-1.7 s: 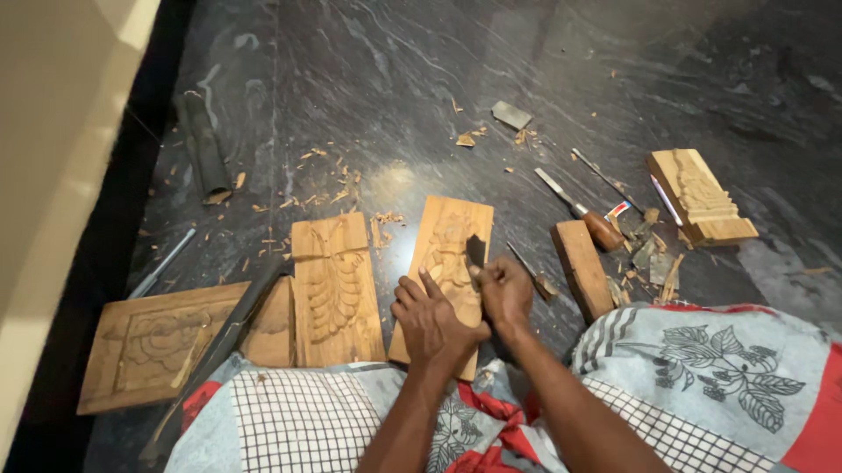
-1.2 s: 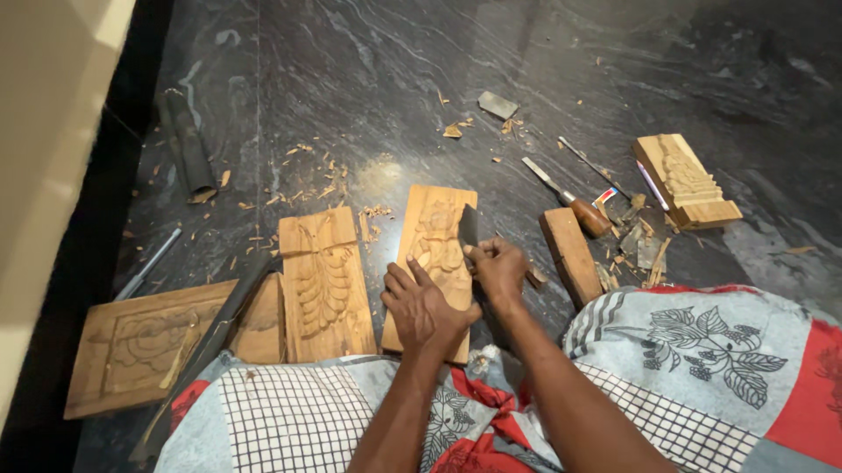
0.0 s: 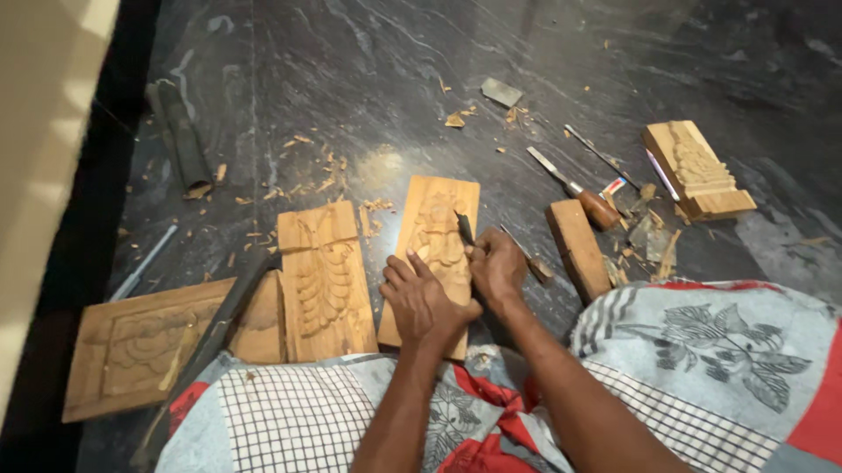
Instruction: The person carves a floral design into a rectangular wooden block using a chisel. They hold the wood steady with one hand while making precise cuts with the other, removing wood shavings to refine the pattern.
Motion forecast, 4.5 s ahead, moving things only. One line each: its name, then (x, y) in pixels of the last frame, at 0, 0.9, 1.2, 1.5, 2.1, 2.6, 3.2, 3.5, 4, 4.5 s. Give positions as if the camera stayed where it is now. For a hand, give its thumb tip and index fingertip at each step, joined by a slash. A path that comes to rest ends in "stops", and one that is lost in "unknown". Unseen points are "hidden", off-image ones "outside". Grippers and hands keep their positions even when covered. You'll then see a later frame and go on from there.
small dark sandpaper piece: (464, 230) (470, 246) (473, 244) (473, 238) (467, 212) (520, 221) (506, 235) (489, 237) (456, 249) (459, 243)
right hand: (472, 251)/(481, 258) (474, 239)/(477, 249) (479, 234)/(481, 245) (470, 242)/(482, 251) (473, 234)/(481, 242) (513, 242)/(534, 216) (499, 238)/(497, 216) (491, 246)/(494, 233) (459, 259)/(455, 251) (461, 251)/(460, 246)

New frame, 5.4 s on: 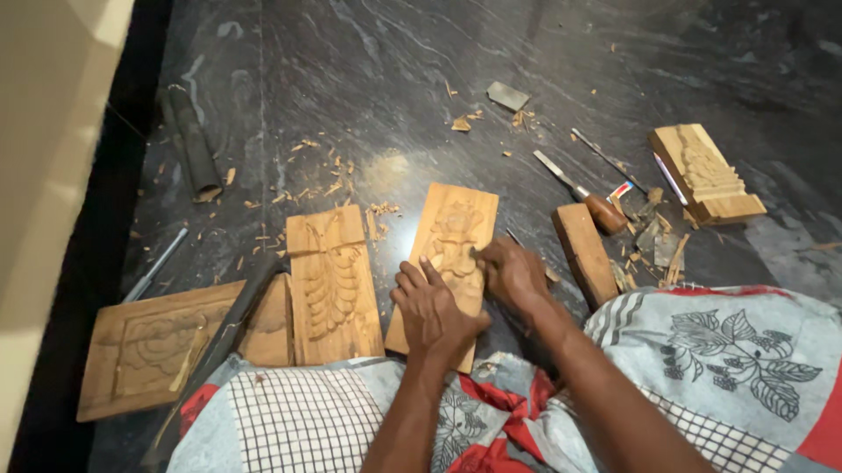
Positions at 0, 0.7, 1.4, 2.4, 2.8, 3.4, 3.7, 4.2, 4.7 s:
small dark sandpaper piece: (475, 255) (473, 261) (470, 246) (472, 262) (465, 244) (468, 260) (462, 260) (464, 259) (458, 253)
left hand: (486, 318)/(417, 257) (487, 315)/(413, 260) (485, 312)/(412, 258) (488, 305)/(410, 260) (485, 310)/(410, 261) (487, 302)/(408, 260) (483, 298)/(406, 257) (480, 289)/(410, 256) (484, 302)/(409, 261)

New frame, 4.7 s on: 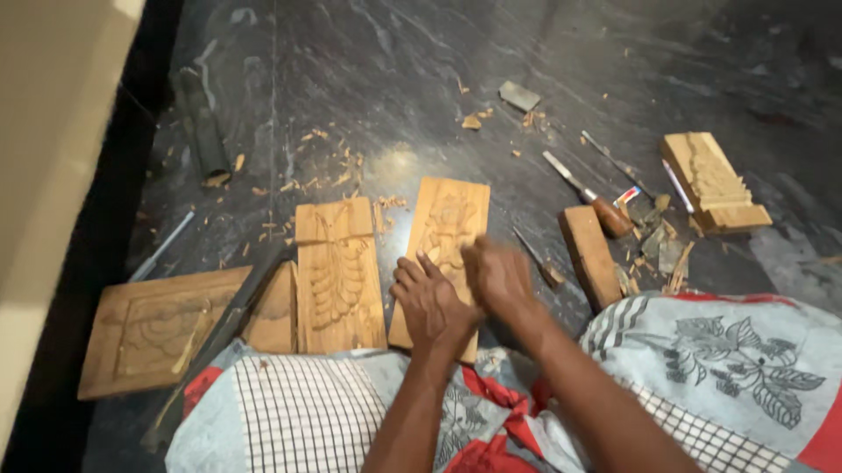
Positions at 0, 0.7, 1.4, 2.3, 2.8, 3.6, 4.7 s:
left hand: (489, 300)/(417, 255) (486, 308)/(420, 257) (476, 296)/(418, 251) (488, 301)/(419, 258) (461, 287)/(419, 255) (458, 288)/(417, 259) (454, 288)/(417, 257)

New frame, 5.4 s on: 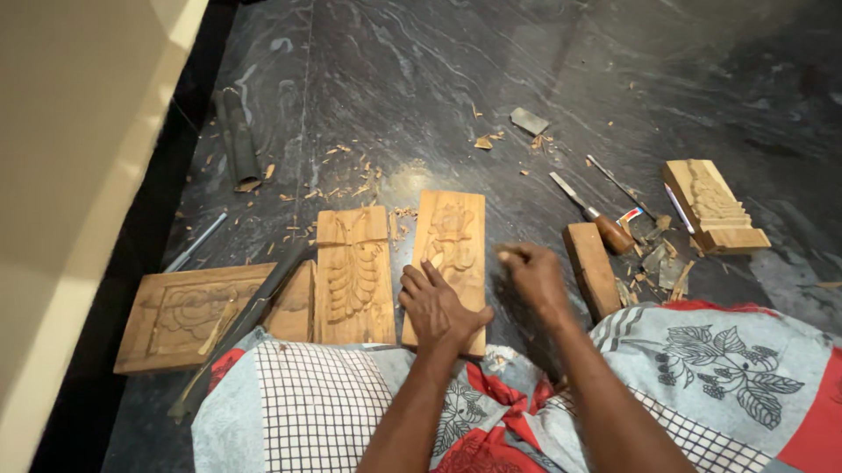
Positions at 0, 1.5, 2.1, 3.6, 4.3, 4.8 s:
small dark sandpaper piece: (503, 251) (463, 250) (512, 239) (471, 263) (471, 249) (473, 258)
left hand: (489, 312)/(418, 260) (461, 287)/(419, 254) (491, 307)/(415, 258) (467, 293)/(413, 250) (490, 314)/(416, 261) (486, 296)/(416, 260)
right hand: (505, 254)/(504, 244) (459, 256)/(463, 252) (515, 241)/(513, 238) (472, 265)/(468, 261) (475, 250)/(477, 250) (471, 246)/(480, 254)

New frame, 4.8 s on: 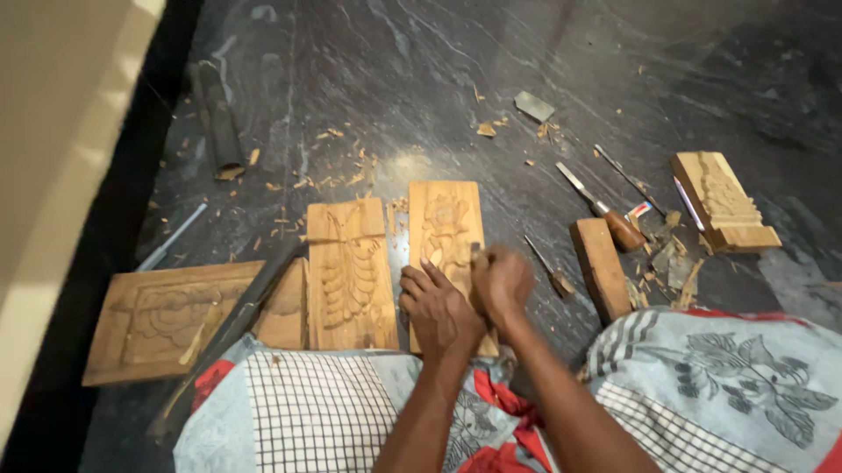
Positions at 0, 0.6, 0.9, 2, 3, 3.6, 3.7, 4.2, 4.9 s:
small dark sandpaper piece: (476, 251) (475, 242) (496, 238) (473, 222) (477, 234) (490, 233) (477, 244) (478, 227) (473, 224)
left hand: (491, 293)/(417, 255) (480, 286)/(416, 250) (502, 303)/(415, 257) (499, 307)/(416, 258) (496, 296)/(417, 256) (503, 303)/(416, 257) (500, 305)/(417, 256) (498, 300)/(416, 255) (471, 280)/(417, 256)
right hand: (475, 238)/(483, 246) (474, 238)/(476, 241) (494, 224)/(494, 230) (472, 238)/(480, 247) (467, 242)/(476, 254) (494, 238)/(496, 235) (482, 240)/(488, 241) (476, 236)/(487, 236) (475, 232)/(471, 230)

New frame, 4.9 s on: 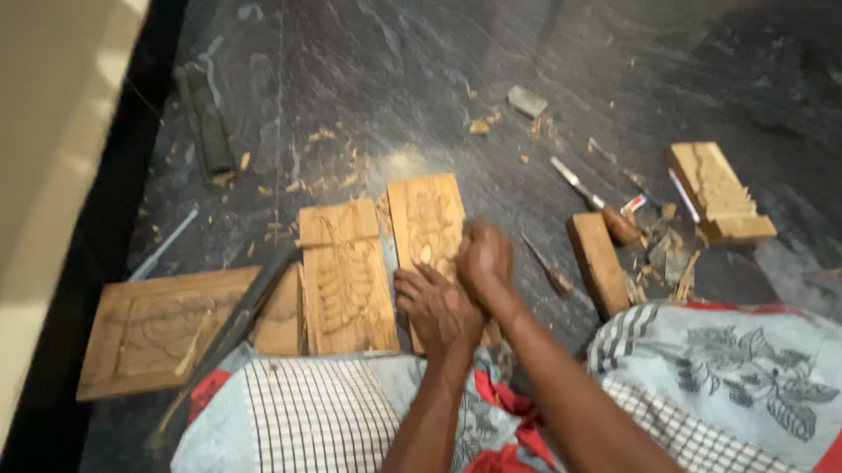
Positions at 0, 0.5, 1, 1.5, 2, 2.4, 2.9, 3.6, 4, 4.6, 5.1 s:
small dark sandpaper piece: (468, 226) (462, 213) (466, 219) (473, 239) (496, 236) (474, 239) (471, 238) (477, 233) (472, 234) (521, 240) (527, 238)
left hand: (468, 283)/(412, 260) (473, 289)/(413, 264) (475, 289)/(411, 265) (461, 289)/(412, 263) (493, 313)/(413, 262) (492, 312)/(413, 261) (488, 325)/(416, 263) (490, 327)/(422, 262) (488, 324)/(420, 261) (493, 322)/(422, 264) (497, 332)/(421, 270)
right hand: (471, 235)/(467, 232) (469, 233)/(468, 231) (464, 238)/(465, 233) (470, 241)/(467, 233) (502, 234)/(503, 239) (476, 238)/(481, 241) (480, 245)/(483, 247) (482, 244)/(484, 242) (480, 240)/(482, 239) (530, 235)/(524, 240) (534, 233)/(529, 234)

